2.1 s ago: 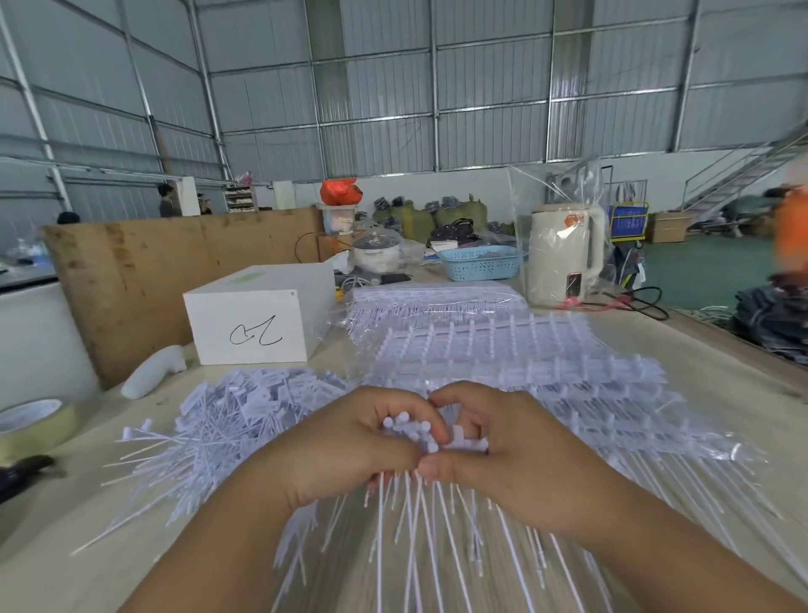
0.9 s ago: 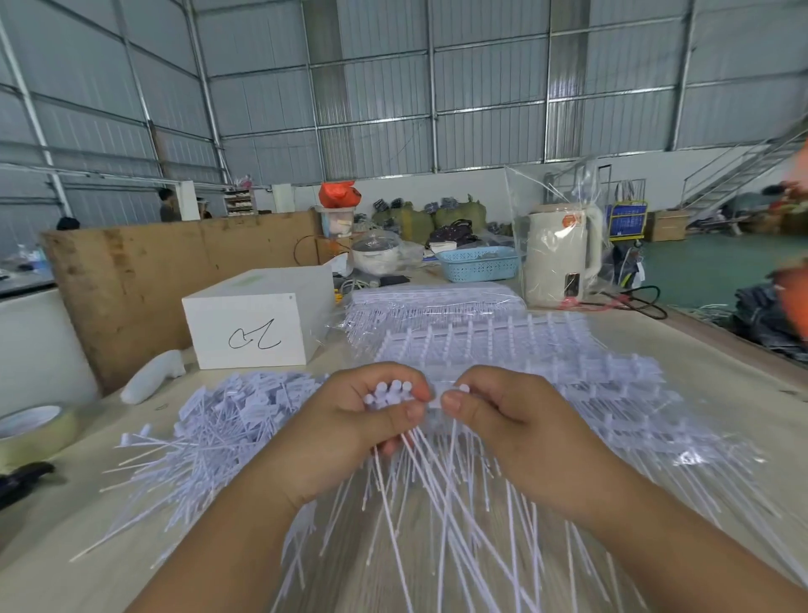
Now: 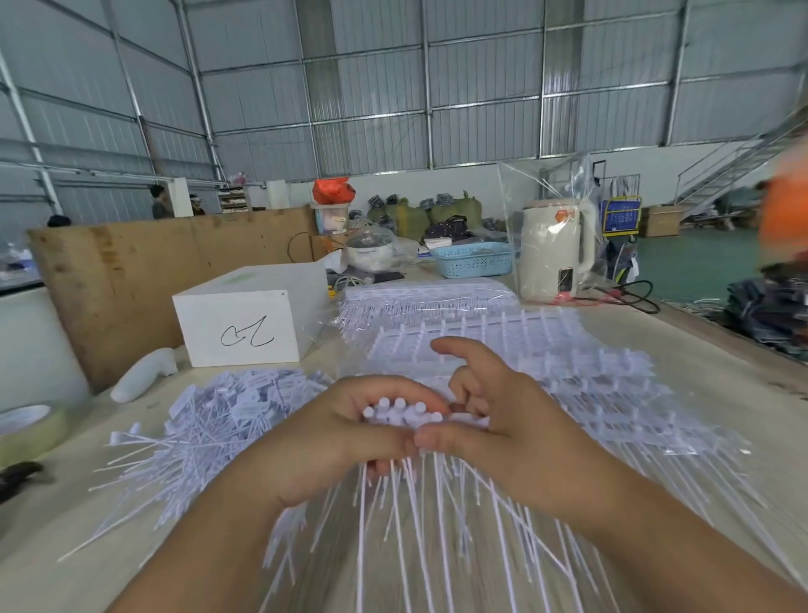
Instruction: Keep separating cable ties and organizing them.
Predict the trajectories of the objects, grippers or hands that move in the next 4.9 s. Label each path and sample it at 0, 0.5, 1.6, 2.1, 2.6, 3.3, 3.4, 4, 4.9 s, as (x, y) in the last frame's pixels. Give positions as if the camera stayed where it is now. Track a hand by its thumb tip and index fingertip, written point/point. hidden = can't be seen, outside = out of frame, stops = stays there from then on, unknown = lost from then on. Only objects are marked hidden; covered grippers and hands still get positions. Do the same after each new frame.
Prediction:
bunch of white cable ties: (400, 413) (391, 430) (394, 373) (403, 395) (395, 424) (388, 413) (390, 414) (389, 419) (383, 375)
short strip of white cable ties: (466, 420) (461, 434) (457, 374) (461, 403) (472, 422) (461, 418) (463, 418) (461, 423) (463, 376)
left hand: (424, 452)/(450, 421) (416, 476)/(441, 457) (435, 379)/(428, 384) (451, 417)/(447, 403) (422, 467)/(470, 432) (407, 456)/(440, 427) (408, 455)/(441, 429) (410, 458)/(442, 432) (426, 391)/(427, 374)
right hand: (412, 432)/(421, 340) (408, 443)/(399, 399) (437, 372)/(441, 394) (424, 408)/(424, 342) (416, 438)/(424, 324) (433, 434)/(413, 423) (441, 435)/(420, 437) (441, 438)/(431, 442) (435, 377)/(451, 403)

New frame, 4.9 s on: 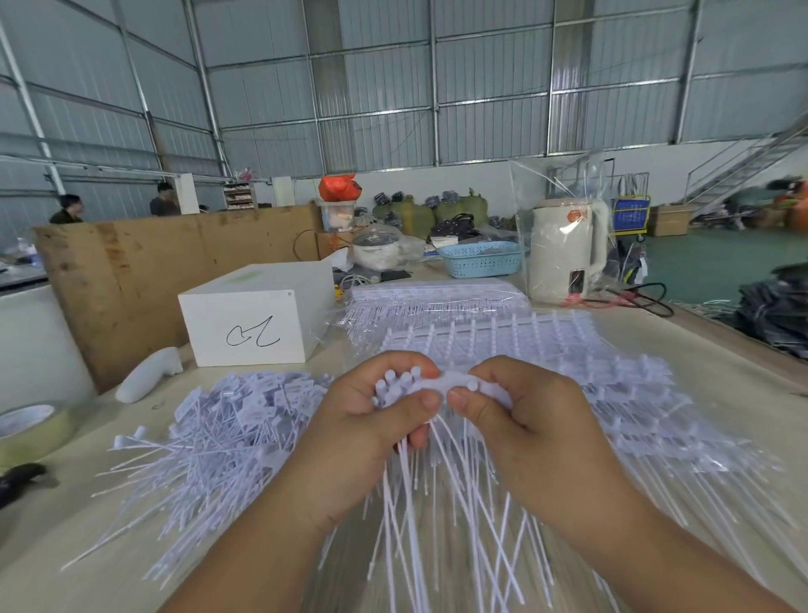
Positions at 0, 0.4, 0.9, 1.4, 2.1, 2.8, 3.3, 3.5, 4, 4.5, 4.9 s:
bunch of white cable ties: (396, 386) (397, 392) (422, 446) (416, 445) (404, 433) (393, 401) (408, 394) (393, 397) (409, 423) (411, 424) (395, 403)
short strip of white cable ties: (480, 388) (477, 414) (478, 440) (470, 437) (473, 437) (480, 408) (507, 360) (476, 411) (470, 435) (477, 432) (465, 414)
left hand: (441, 403)/(443, 386) (434, 419)/(441, 389) (438, 495)/(467, 456) (435, 503)/(466, 458) (446, 468)/(449, 452) (424, 422)/(430, 416) (444, 412)/(439, 408) (434, 423)/(424, 418) (443, 453)/(447, 441) (463, 452)/(459, 440) (439, 417)/(437, 414)
right hand: (450, 388)/(466, 416) (434, 424)/(439, 363) (428, 488)/(423, 371) (423, 490)/(436, 446) (435, 457)/(430, 397) (450, 417)/(469, 435) (488, 359)/(501, 389) (448, 419)/(445, 351) (446, 458)/(429, 372) (436, 448)/(434, 377) (442, 422)/(472, 456)

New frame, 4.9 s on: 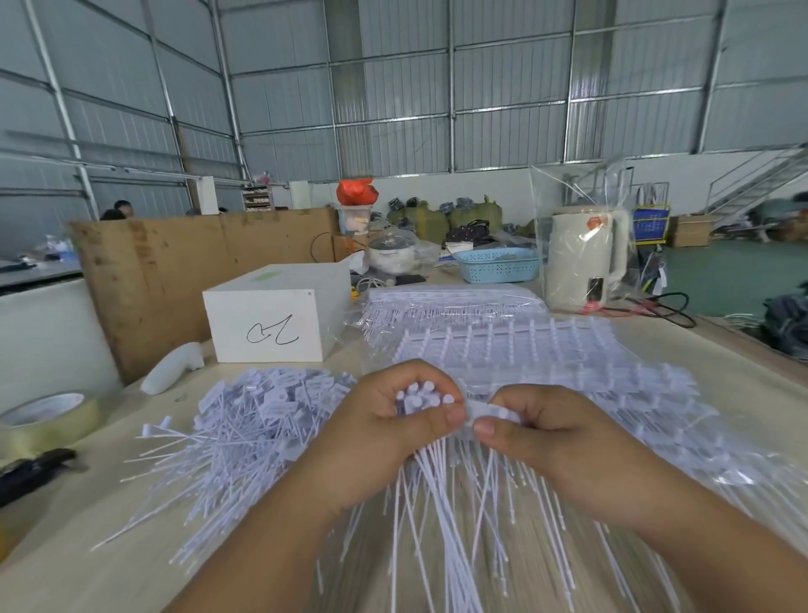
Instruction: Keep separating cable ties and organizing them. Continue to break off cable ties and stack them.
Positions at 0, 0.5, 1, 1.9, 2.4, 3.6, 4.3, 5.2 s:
bunch of white cable ties: (423, 399) (429, 387) (437, 405) (441, 400) (423, 369) (318, 362) hidden hidden
short strip of white cable ties: (492, 412) (526, 373) (505, 406) hidden hidden hidden hidden hidden
long strip of white cable ties: hidden hidden hidden hidden hidden hidden (618, 443) (623, 483)
left hand: (466, 415)/(465, 411) (475, 390)/(469, 394) (489, 432)/(484, 413) (470, 433)/(462, 387) (445, 385)/(411, 333) (328, 397)/(308, 373) (412, 423)/(433, 419) (415, 428)/(438, 413)
right hand: (469, 420)/(500, 454) (491, 362)/(496, 409) (467, 410)/(480, 383) (438, 424)/(456, 390) (397, 489)/(409, 496) (443, 474)/(437, 454) (433, 461)/(437, 417) (459, 458)/(456, 430)

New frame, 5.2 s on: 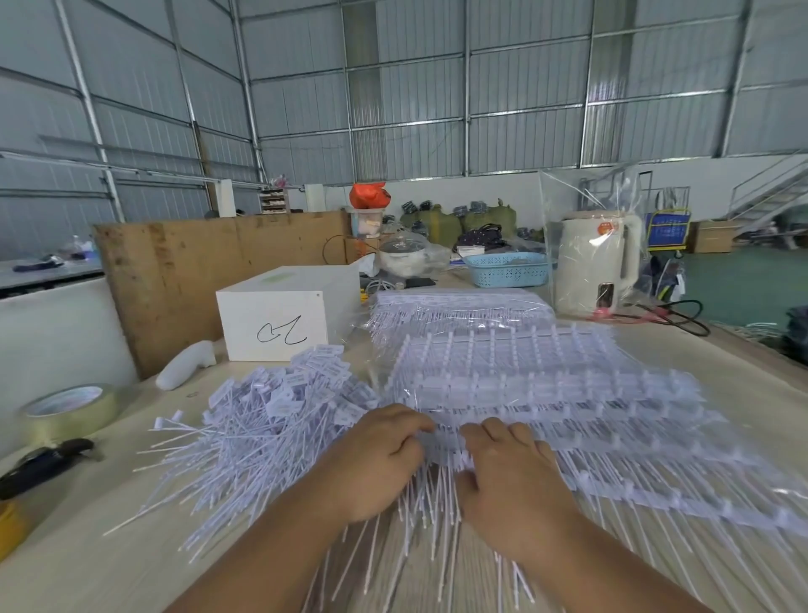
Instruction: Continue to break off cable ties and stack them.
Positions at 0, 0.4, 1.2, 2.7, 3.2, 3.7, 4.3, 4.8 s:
long strip of white cable ties: (619, 490) (638, 494) (658, 532) (502, 436) (473, 428) (496, 450) (473, 424) (466, 401)
left hand: (414, 429)/(438, 415) (425, 427)/(448, 428) (433, 414)/(459, 422) (428, 435)/(459, 414) unknown
right hand: (456, 460)/(455, 432) (472, 443)/(456, 429) (488, 476)/(465, 447) (477, 438)/(461, 423) (485, 398)/(479, 411) (499, 408)/(485, 424) (460, 438)/(486, 461) (470, 419)/(501, 436)

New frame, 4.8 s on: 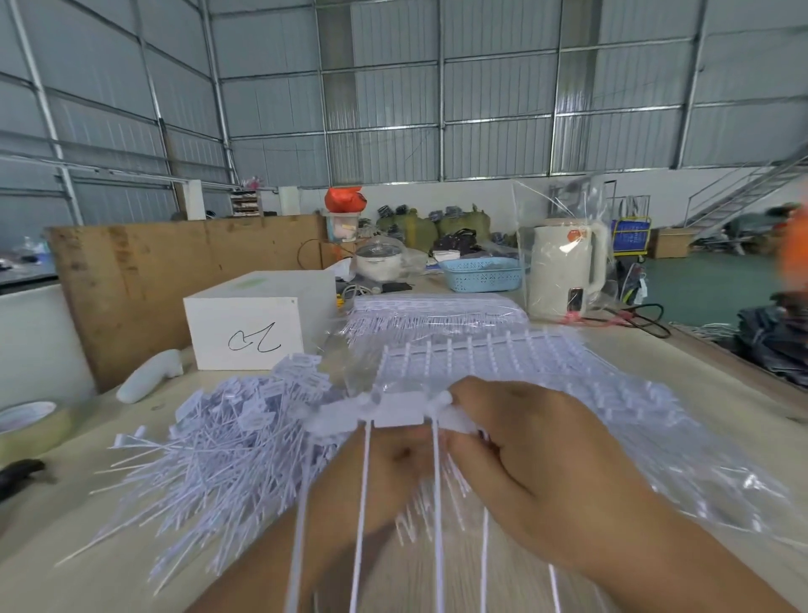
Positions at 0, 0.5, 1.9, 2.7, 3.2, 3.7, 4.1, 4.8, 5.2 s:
long strip of white cable ties: (444, 411) (459, 429) (453, 388) (448, 417) (490, 351) (489, 358) (487, 377) (523, 493) (561, 496)
right hand: (449, 429)/(479, 446) (438, 456)/(445, 427) (447, 407)/(463, 424) (439, 430)/(468, 455) (501, 348)/(514, 389) (497, 349)/(507, 392) (511, 392)/(509, 412) (464, 378)/(470, 412) (485, 397)/(488, 411)

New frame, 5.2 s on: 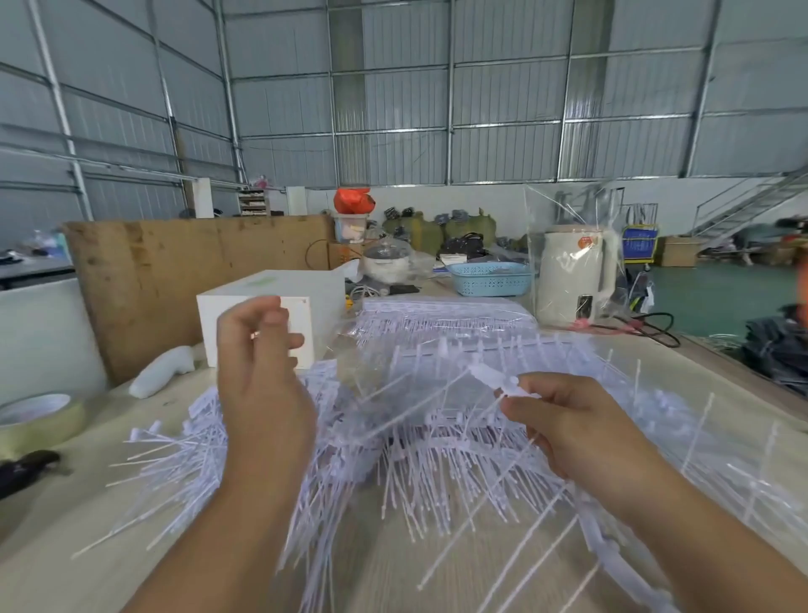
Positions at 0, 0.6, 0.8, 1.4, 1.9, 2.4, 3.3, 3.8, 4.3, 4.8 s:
long strip of white cable ties: (578, 503) (576, 518) (554, 526) (552, 539) (544, 538) (543, 541) (554, 525) (540, 508) (552, 527) (548, 522)
small bunch of white cable ties: hidden (392, 404) (400, 406) (420, 411) (363, 427) (410, 445) (403, 403) (364, 377) (425, 420) (420, 419)
left hand: (273, 317)/(279, 295) (449, 417)/(446, 409) (445, 414)/(452, 416) (450, 405)/(466, 416) (365, 372)/(375, 362) (444, 431)/(472, 431) (456, 407)/(453, 414) (388, 364)/(405, 371) (459, 449)/(490, 439) (460, 433)/(474, 441)
right hand: (501, 402)/(504, 416) (493, 439)/(502, 459) (496, 445)/(462, 439) (460, 435)/(464, 453) (486, 391)/(502, 426) (468, 431)/(454, 383) (457, 420)/(493, 460) (489, 381)/(510, 431) (463, 438)/(452, 430) (469, 448)/(468, 468)

